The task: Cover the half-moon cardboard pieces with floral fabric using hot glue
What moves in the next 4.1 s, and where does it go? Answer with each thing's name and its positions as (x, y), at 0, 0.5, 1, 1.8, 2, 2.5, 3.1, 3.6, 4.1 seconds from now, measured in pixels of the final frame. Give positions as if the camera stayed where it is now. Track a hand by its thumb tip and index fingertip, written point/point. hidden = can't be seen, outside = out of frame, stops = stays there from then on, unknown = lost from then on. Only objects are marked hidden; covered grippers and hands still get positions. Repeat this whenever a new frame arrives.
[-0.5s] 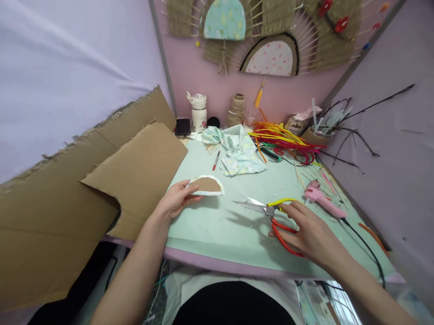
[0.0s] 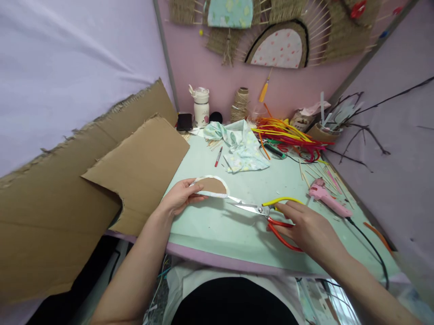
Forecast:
fabric-edged half-moon cardboard piece: (212, 186) (213, 186) (212, 186) (212, 186) (212, 187) (200, 173) (210, 169) (214, 173) (215, 175)
scissors with red and yellow handles: (264, 210) (264, 211) (264, 210) (264, 212) (264, 212) (273, 210) (249, 242) (249, 235) (250, 234)
left hand: (205, 185)/(209, 182) (206, 186)/(209, 183) (205, 185)/(208, 183) (205, 186)/(208, 183) (205, 187)/(208, 183) (197, 179)/(197, 172) (213, 176)/(212, 164) (217, 180)/(215, 167) (219, 181)/(216, 167)
right hand: (272, 218)/(276, 214) (271, 217)/(277, 218) (271, 217)/(280, 220) (271, 218)/(286, 223) (271, 218)/(288, 225) (275, 219)/(291, 227) (273, 255)/(242, 268) (263, 237)/(241, 262) (258, 237)/(242, 261)

